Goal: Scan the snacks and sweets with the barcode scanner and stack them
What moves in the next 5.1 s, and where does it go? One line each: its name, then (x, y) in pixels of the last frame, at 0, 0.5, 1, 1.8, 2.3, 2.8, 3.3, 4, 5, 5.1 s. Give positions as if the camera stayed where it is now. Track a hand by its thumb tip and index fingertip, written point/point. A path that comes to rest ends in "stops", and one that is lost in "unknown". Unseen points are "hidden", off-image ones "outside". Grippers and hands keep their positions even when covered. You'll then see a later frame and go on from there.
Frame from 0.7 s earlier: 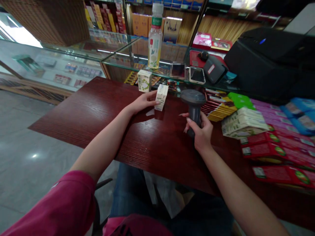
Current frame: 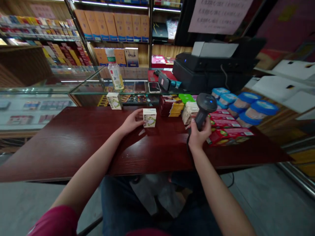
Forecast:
dark gray barcode scanner: (204, 110) (218, 117) (209, 114) (143, 104) (141, 109) (139, 114) (133, 118) (147, 110) (212, 127) (214, 130)
small white and green candy box: (150, 118) (192, 125) (192, 120) (195, 121) stops
small white and green candy box: (114, 101) (114, 101) (114, 101) (114, 101) (119, 104) (120, 106) (118, 104) (119, 106) (188, 132) (194, 131)
left hand: (148, 122)/(147, 112) (186, 129)/(187, 119) (190, 125)/(186, 113) (117, 102)/(101, 93) (118, 107)/(115, 103) (121, 107)/(119, 104) (118, 103)/(119, 104) (115, 103)/(115, 103) (185, 138)/(181, 130) (191, 137)/(188, 130)
right hand: (192, 118)/(199, 112) (203, 125)/(212, 119) (196, 123)/(205, 116) (141, 114)/(144, 105) (138, 114)/(140, 113) (136, 121)/(139, 118) (132, 126)/(134, 122) (143, 114)/(147, 113) (201, 136)/(206, 133) (204, 139)/(208, 136)

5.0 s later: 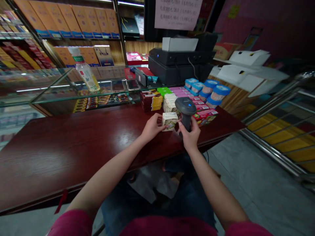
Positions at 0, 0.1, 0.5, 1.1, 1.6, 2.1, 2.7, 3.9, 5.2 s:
dark gray barcode scanner: (186, 112) (188, 114) (195, 121) (193, 134) (196, 123) (151, 115) (133, 107) (131, 111) (132, 112)
small white and green candy box: (170, 121) (176, 120) (180, 118) (180, 118) (178, 119) (122, 113) (113, 107) (104, 107) (60, 111)
left hand: (167, 127)/(163, 120) (172, 125)/(169, 119) (175, 121)/(166, 108) (172, 124)/(167, 117) (172, 121)/(168, 115) (124, 114)/(120, 111) (116, 112)/(109, 104) (101, 111)/(101, 106) (71, 116)/(54, 114)
right hand: (179, 121)/(183, 119) (181, 124)/(185, 121) (189, 131)/(190, 128) (189, 143)/(189, 141) (191, 130)/(192, 127) (151, 119)/(151, 118) (135, 107)/(135, 112) (130, 114)/(133, 118) (130, 114)/(132, 118)

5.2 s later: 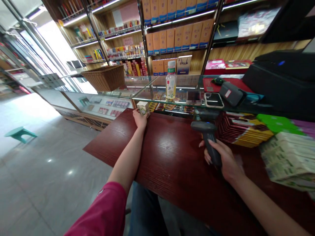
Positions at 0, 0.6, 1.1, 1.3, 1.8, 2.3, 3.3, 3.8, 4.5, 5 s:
dark gray barcode scanner: (208, 138) (211, 136) (298, 165) outside outside (216, 136) (197, 135) (201, 134) (204, 133) (205, 134)
small white and green candy box: (297, 171) (297, 171) (297, 171) (293, 164) (263, 161) (182, 117) (173, 113) (174, 117) (173, 116) (168, 114)
left hand: (147, 113)/(139, 109) (149, 111)/(138, 103) (258, 162)/(264, 151) (302, 174)/(288, 151) (265, 165)/(259, 148) (181, 118)/(176, 113) (172, 112)/(172, 113) (173, 116)/(172, 111) (173, 118)/(168, 112) (172, 120)/(163, 110)
right hand: (207, 140)/(203, 144) (210, 140)/(208, 142) (269, 171)/(280, 170) outside outside (209, 145)/(215, 142) (193, 143)/(196, 142) (195, 142)/(199, 141) (198, 140)/(201, 140) (198, 140)/(201, 139)

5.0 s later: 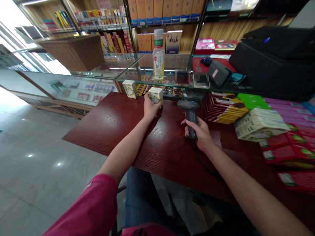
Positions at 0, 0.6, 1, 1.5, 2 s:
dark gray barcode scanner: (190, 114) (166, 112) (169, 113) stops
small white and green candy box: (156, 96) (124, 93) (124, 92) stops
left hand: (160, 103)/(150, 93) (132, 100)/(120, 92) stops
right hand: (184, 120)/(187, 119) (161, 119)/(164, 118) (164, 118)/(167, 118) stops

